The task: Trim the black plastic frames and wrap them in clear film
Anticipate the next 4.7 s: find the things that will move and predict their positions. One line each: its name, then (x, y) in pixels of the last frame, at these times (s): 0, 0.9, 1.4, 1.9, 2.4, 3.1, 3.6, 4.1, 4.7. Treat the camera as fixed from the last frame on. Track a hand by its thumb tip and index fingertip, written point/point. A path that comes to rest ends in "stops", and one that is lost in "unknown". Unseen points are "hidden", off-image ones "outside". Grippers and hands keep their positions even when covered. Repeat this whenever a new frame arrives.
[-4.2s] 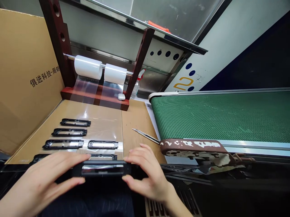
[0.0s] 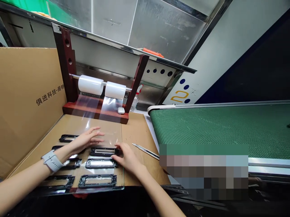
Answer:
white utility knife: (147, 151) (136, 145) (129, 152) (120, 160) (111, 170) (145, 161) (141, 159) hidden hidden
left hand: (101, 129)/(103, 129) (79, 167)/(88, 157) (83, 177)/(92, 157) (82, 177)/(91, 157) (81, 177)/(91, 157) (79, 175)/(87, 155) (89, 160)/(94, 147) stops
right hand: (114, 155)/(114, 145) (136, 147)/(131, 142) (104, 171)/(97, 164) (98, 171)/(93, 165) (119, 172)/(113, 167) (117, 166)/(115, 157) (144, 159)/(138, 155) (111, 156)/(108, 154) (101, 155)/(101, 154)

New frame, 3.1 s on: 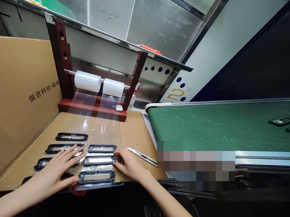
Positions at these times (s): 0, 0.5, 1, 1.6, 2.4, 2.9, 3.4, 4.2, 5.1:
black plastic frame: (97, 177) (97, 177) (97, 177) (97, 177) (97, 177) (95, 178) (92, 202) outside outside
white utility knife: (143, 157) (139, 155) hidden hidden (134, 153) (140, 162) stops
left hand: (76, 173)/(85, 153) (87, 158)/(92, 145) (89, 158)/(93, 144) (89, 159)/(93, 144) (88, 158)/(93, 143) (67, 178)/(77, 165) outside/(90, 198) (65, 215)/(81, 183) outside/(75, 192)
right hand: (115, 163)/(114, 154) (142, 155)/(136, 151) (109, 154)/(106, 151) (99, 152)/(99, 151) (135, 152)/(132, 153) (111, 183)/(110, 171) (111, 206)/(114, 203) outside outside/(104, 212)

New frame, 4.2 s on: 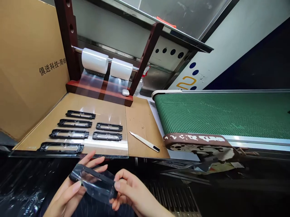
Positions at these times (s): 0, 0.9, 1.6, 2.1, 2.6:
black plastic frame: (93, 180) (93, 183) (89, 183) (87, 185) (92, 178)
left hand: (80, 172)/(91, 152) (60, 178)/(87, 158) (95, 186)/(100, 166) (94, 186)/(97, 160) (71, 167)/(71, 159)
right hand: (114, 182)/(115, 182) (110, 196)/(114, 173) (104, 194)/(112, 169) (104, 190)/(106, 177) (111, 185)/(111, 173)

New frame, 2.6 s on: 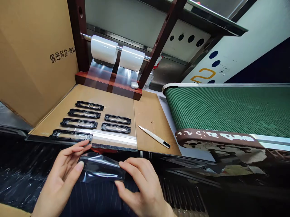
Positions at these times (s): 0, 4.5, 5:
black plastic frame: (101, 168) (106, 174) (107, 173)
right hand: (121, 176)/(120, 164) (125, 186)/(124, 169) (124, 187)/(123, 169)

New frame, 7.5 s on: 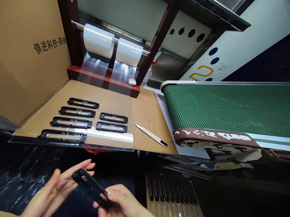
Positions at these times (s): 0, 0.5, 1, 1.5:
black plastic frame: (92, 188) (60, 177) (18, 169) (1, 163)
orange air blow gun: (95, 151) (95, 151) (85, 161) (76, 181)
left hand: (64, 169)/(88, 164) (57, 169)/(62, 159) (5, 161)/(16, 152) outside
right hand: (105, 192)/(95, 204) (97, 171)/(96, 160) (91, 162)/(86, 156) (75, 190)/(68, 172)

